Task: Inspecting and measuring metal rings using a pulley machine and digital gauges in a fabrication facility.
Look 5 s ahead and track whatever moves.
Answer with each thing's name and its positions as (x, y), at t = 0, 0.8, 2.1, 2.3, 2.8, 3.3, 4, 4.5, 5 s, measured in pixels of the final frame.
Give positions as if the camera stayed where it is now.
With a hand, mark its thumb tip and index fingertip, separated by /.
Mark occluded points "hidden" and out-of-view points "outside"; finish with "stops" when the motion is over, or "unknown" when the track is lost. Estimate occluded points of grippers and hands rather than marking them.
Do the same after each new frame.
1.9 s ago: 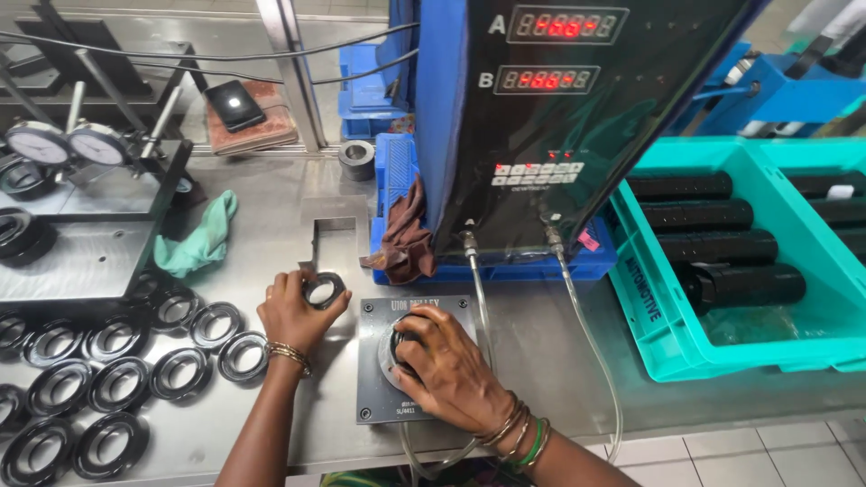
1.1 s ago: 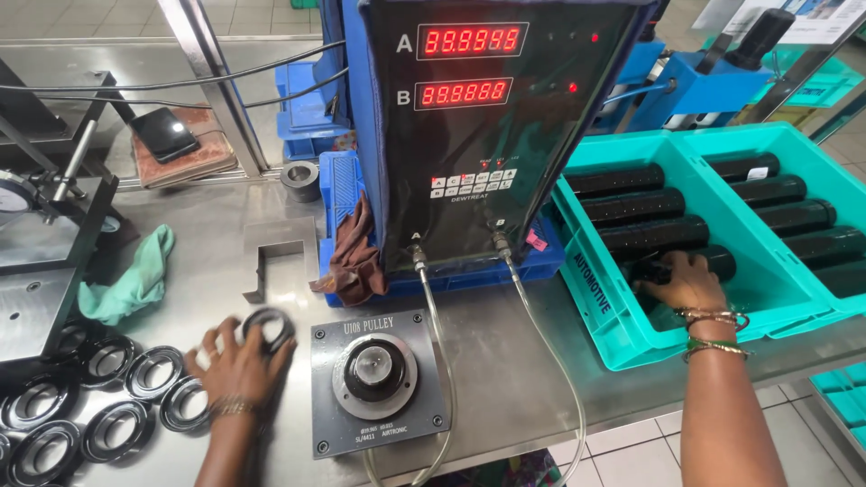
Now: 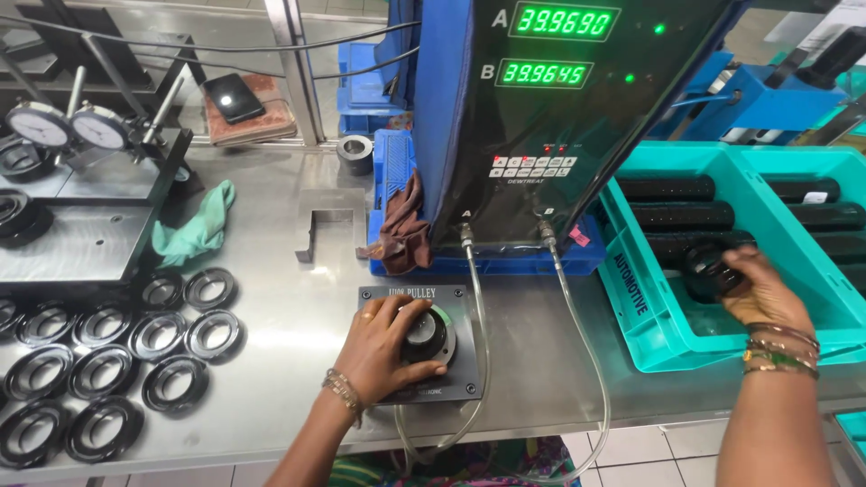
black metal ring: (422, 334) (323, 282) (253, 280) stops
black metal ring: (710, 266) (416, 308) (404, 335) (404, 335) (412, 337) (423, 294) (316, 280) (255, 331) (249, 325)
black metal ring: hidden hidden (486, 296) (500, 296) (478, 298) (444, 249) (416, 280) (403, 334) (421, 336)
left hand: (441, 369)/(428, 304) (348, 290)/(325, 284) outside (432, 455)/(427, 436) (433, 377)/(417, 307) (440, 320)/(434, 292) (326, 280)/(320, 265) (272, 349)/(280, 317) (448, 355)/(421, 293)
right hand: (722, 262)/(735, 256) (404, 365)/(396, 338) (494, 301)/(505, 274) (507, 301)/(516, 272) (491, 292)/(491, 272) (443, 275)/(450, 263) (418, 317)/(423, 303) (406, 367)/(378, 355) (508, 295)/(511, 280)

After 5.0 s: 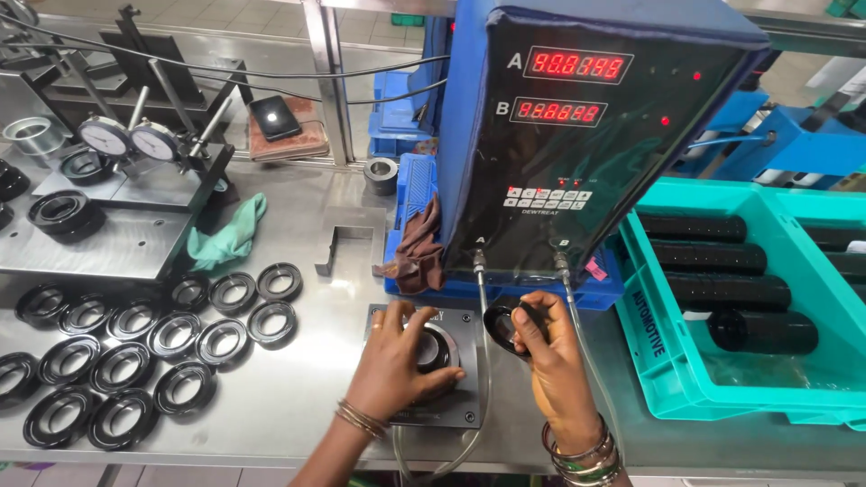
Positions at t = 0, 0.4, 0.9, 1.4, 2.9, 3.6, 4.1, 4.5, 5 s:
black metal ring: (428, 348) (429, 354) (386, 294) (348, 301) (222, 365) stops
black metal ring: (511, 325) (514, 328) (448, 342) (419, 365) (436, 363) (349, 285) (355, 259) (314, 309) (256, 317)
black metal ring: hidden hidden hidden hidden (766, 332) (433, 333) (418, 345) (420, 356) (421, 354)
black metal ring: hidden hidden hidden hidden hidden hidden hidden (465, 341) (485, 330)
left hand: (456, 373)/(434, 310) (440, 399)/(429, 328) (411, 314)/(373, 306) (367, 314)/(354, 298) (457, 400)/(435, 326) (378, 293)/(348, 289) (369, 279)/(361, 267) (332, 329)/(308, 316) (416, 374)/(396, 323)
right hand: (518, 318)/(523, 304) (520, 319)/(528, 311) (434, 350)/(457, 338) (519, 309)/(538, 296) (766, 329)/(777, 324) (421, 369)/(426, 341) (401, 384)/(395, 382) (435, 354)/(446, 334) (467, 339)/(480, 324)

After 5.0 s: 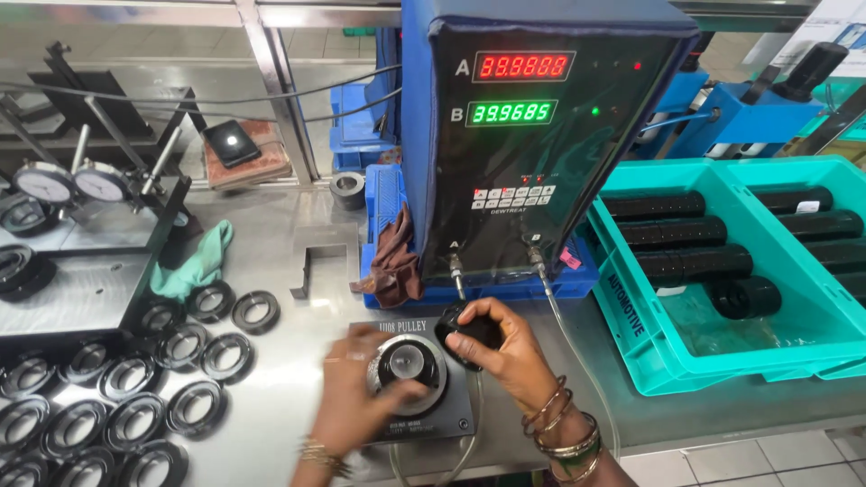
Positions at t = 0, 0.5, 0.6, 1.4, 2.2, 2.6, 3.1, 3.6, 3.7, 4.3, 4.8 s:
black metal ring: (406, 365) (412, 366) (415, 364) (332, 295) (277, 364) (265, 360) (265, 360) (265, 360) (265, 360) (265, 360) hidden
black metal ring: (467, 331) (494, 321) (488, 325) (401, 359) (405, 363) (406, 369) (404, 370) (359, 321) (319, 303) (320, 288) (313, 317)
black metal ring: hidden hidden hidden hidden hidden hidden (488, 320) (429, 362) (404, 379) (404, 352) (404, 352)
left hand: (406, 385)/(379, 336) (445, 394)/(421, 340) (446, 387)/(423, 338) (359, 308)/(344, 300) (301, 375)/(261, 371) (387, 369)/(371, 337) (410, 414)/(394, 339) (391, 341)/(357, 309) (356, 316)/(322, 303) (344, 303)/(331, 289) (334, 335)/(306, 327)
right hand: (451, 343)/(462, 326) (480, 327)/(491, 312) (474, 329)/(485, 312) (392, 403)/(369, 393) (384, 404)/(387, 339) (389, 378)/(397, 317) (462, 341)/(473, 288) (409, 383)/(422, 326) (385, 406)/(393, 345) (725, 212)/(711, 218) (810, 316)/(794, 283)

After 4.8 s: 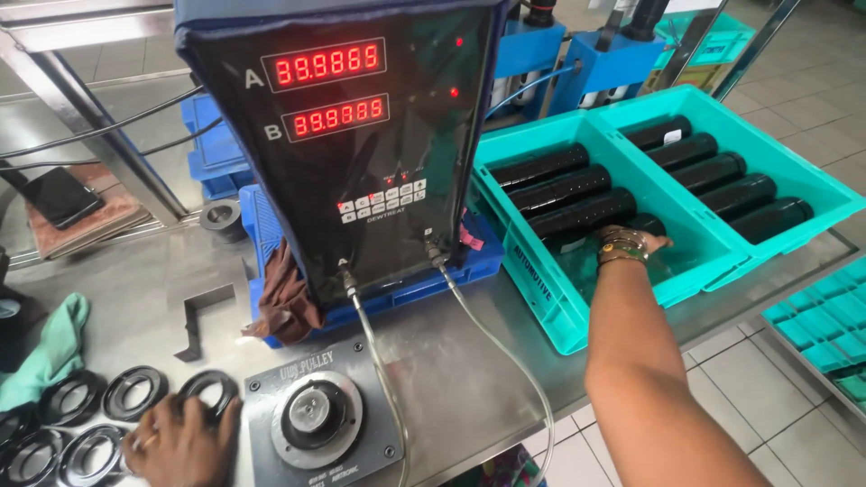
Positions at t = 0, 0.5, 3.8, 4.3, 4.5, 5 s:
black metal ring: (135, 392) (135, 392) (56, 474) hidden hidden hidden
black metal ring: (207, 395) (153, 422) outside outside outside outside
black metal ring: (314, 411) (314, 411) (314, 411) (314, 411) (314, 411) (310, 435)
black metal ring: hidden (642, 228) hidden hidden hidden (475, 314)
left hand: (239, 407)/(201, 409) (188, 429)/(147, 445) outside/(41, 480) outside (120, 473)/(77, 467) (356, 454)/(322, 397)
right hand: (696, 248)/(678, 219) (677, 225)/(659, 231) unknown

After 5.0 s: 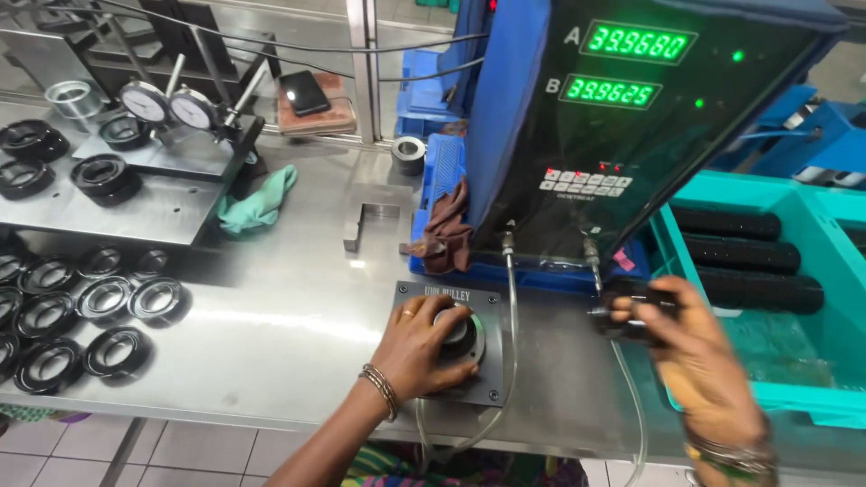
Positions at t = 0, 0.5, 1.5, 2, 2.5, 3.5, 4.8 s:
black metal ring: (453, 331) (377, 245) (326, 276) (239, 260) stops
black metal ring: (625, 308) (460, 318) (452, 329) (452, 327) (424, 273) (339, 288) (269, 291)
black metal ring: hidden hidden (542, 302) (554, 306) (496, 313) (450, 329) (370, 268)
black metal ring: hidden hidden hidden hidden hidden (542, 312) (437, 328)
left hand: (473, 369)/(467, 310) (411, 260)/(381, 250) (349, 293)/(334, 281) (462, 373)/(460, 301) (454, 298)/(421, 262) (359, 298)/(337, 282) (395, 277)/(365, 271)
right hand: (646, 308)/(656, 282) (454, 331)/(457, 297) (542, 303)/(546, 286) (563, 296)/(566, 284) (481, 318)/(489, 296) (547, 294)/(558, 289) (420, 355)/(434, 330)

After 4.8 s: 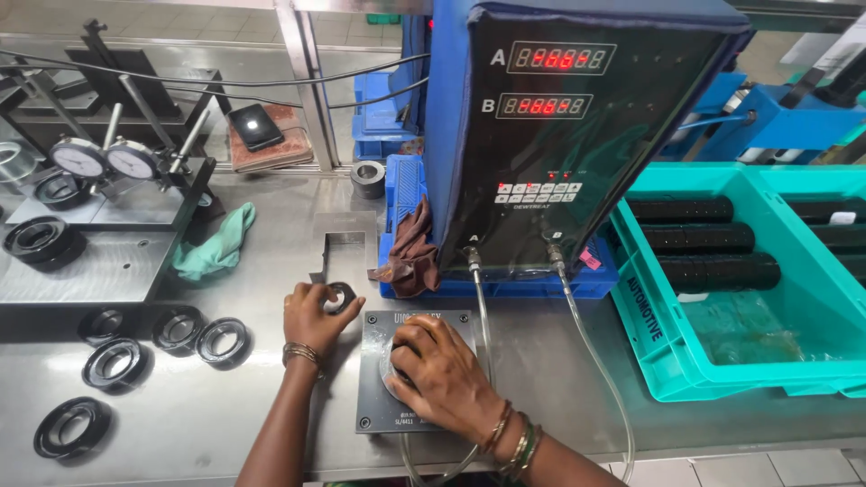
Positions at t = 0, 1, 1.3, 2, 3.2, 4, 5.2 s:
black metal ring: (223, 341) (187, 346) (152, 381) stops
black metal ring: (334, 299) (243, 317) (206, 322) stops
left hand: (363, 304)/(333, 302) (268, 326)/(237, 326) (354, 328)/(339, 311) (440, 383)/(427, 329) (437, 380)/(422, 330) (439, 383)/(424, 332) (438, 362)/(409, 318)
right hand: (390, 383)/(400, 356) (684, 308)/(674, 296) (683, 307)/(674, 297) (679, 297)/(689, 296) (655, 290)/(670, 301) (660, 270)/(647, 245) (621, 301)/(634, 262)

